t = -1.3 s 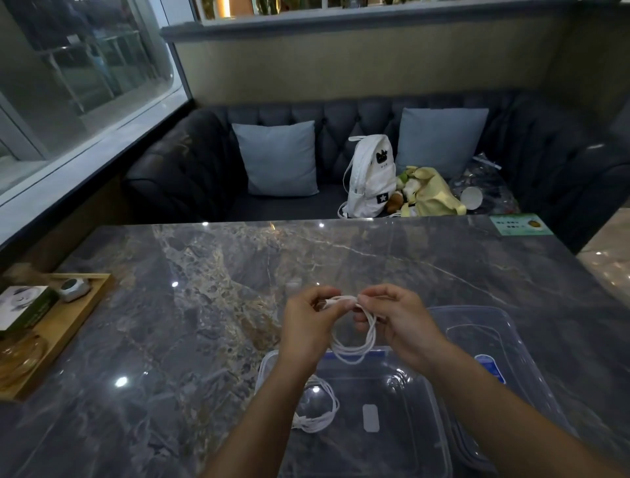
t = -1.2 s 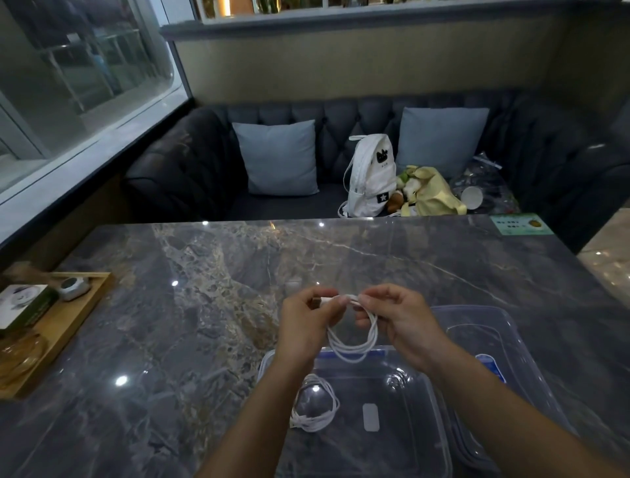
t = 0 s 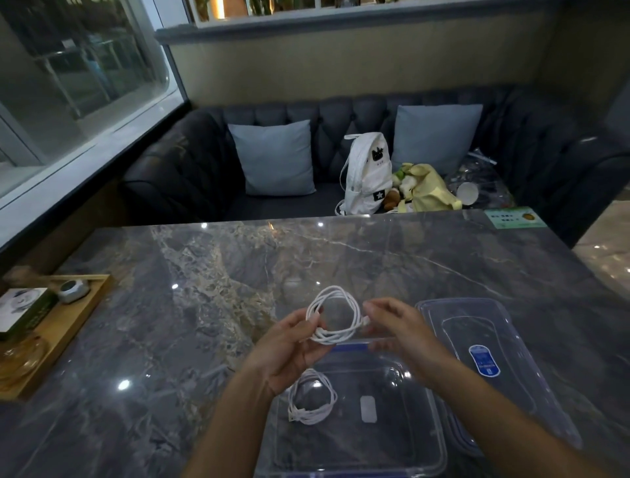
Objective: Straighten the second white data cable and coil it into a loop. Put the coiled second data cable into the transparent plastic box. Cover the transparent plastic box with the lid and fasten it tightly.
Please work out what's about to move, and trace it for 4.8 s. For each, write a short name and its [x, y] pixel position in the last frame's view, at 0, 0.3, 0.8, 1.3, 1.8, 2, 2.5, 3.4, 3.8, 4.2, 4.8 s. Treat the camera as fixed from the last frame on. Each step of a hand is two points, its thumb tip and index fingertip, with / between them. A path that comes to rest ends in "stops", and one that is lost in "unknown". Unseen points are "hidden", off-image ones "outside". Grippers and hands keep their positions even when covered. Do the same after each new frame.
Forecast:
white data cable: [335, 315] [347, 346] [360, 386] [361, 392] stops
transparent lid with blue label: [492, 370] [492, 370] [492, 370] [492, 370] [492, 370] [492, 370] [492, 370] [513, 370] [525, 359] [478, 302] [396, 368]
left hand: [321, 319]/[327, 314] [332, 347]/[338, 343] [343, 388]/[347, 394] [342, 382]/[339, 380] [341, 374]/[335, 379] [348, 359]/[340, 364] [440, 339]/[434, 334] [473, 365]/[455, 359] [480, 341]/[487, 352] [437, 313]/[441, 314] [269, 357]/[284, 372]
right hand: [361, 309]/[358, 308] [362, 343]/[366, 347] [376, 372]/[375, 379] [377, 378]/[379, 374] [373, 372]/[378, 369] [367, 361]/[372, 354] [448, 336]/[448, 335] [518, 367]/[513, 348] [529, 344]/[529, 336] [516, 286]/[522, 281] [452, 315]/[442, 309]

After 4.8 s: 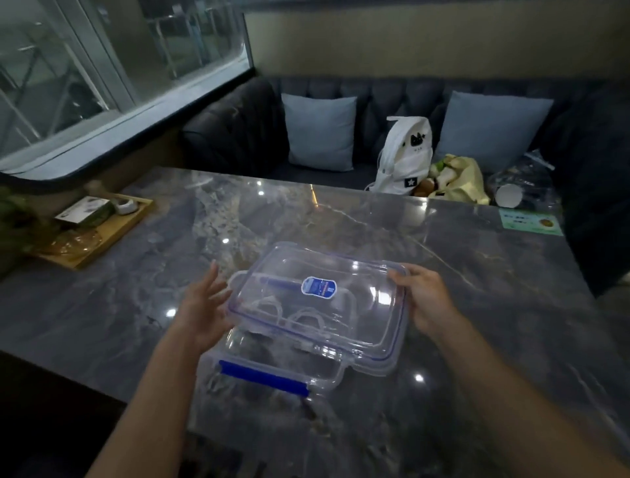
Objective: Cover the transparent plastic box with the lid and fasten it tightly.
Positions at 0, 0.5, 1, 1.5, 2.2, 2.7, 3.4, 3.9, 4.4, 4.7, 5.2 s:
transparent lid with blue label: [320, 301] [283, 306] [284, 311] [310, 279] [305, 286] stops
transparent plastic box with blue latches: [283, 335] [283, 335] [281, 328] [306, 296] stops
left hand: [221, 263]/[236, 282] [226, 284]/[229, 294] [230, 292]/[237, 293] [258, 258]/[260, 258] [254, 261]/[261, 273] [268, 239]/[276, 257] [286, 238]/[288, 251] [290, 246]/[294, 239] [299, 361]/[322, 315] [285, 353]/[323, 311] [298, 349]/[317, 322]
right hand: [387, 275]/[384, 271] [343, 282]/[345, 269] [339, 290]/[338, 279] [362, 264]/[364, 255] [357, 276]/[362, 268] [366, 264]/[359, 274] [358, 253]/[358, 265] [343, 261]/[343, 255] [335, 264]/[337, 257] [335, 263]/[337, 259] [332, 255]/[337, 250]

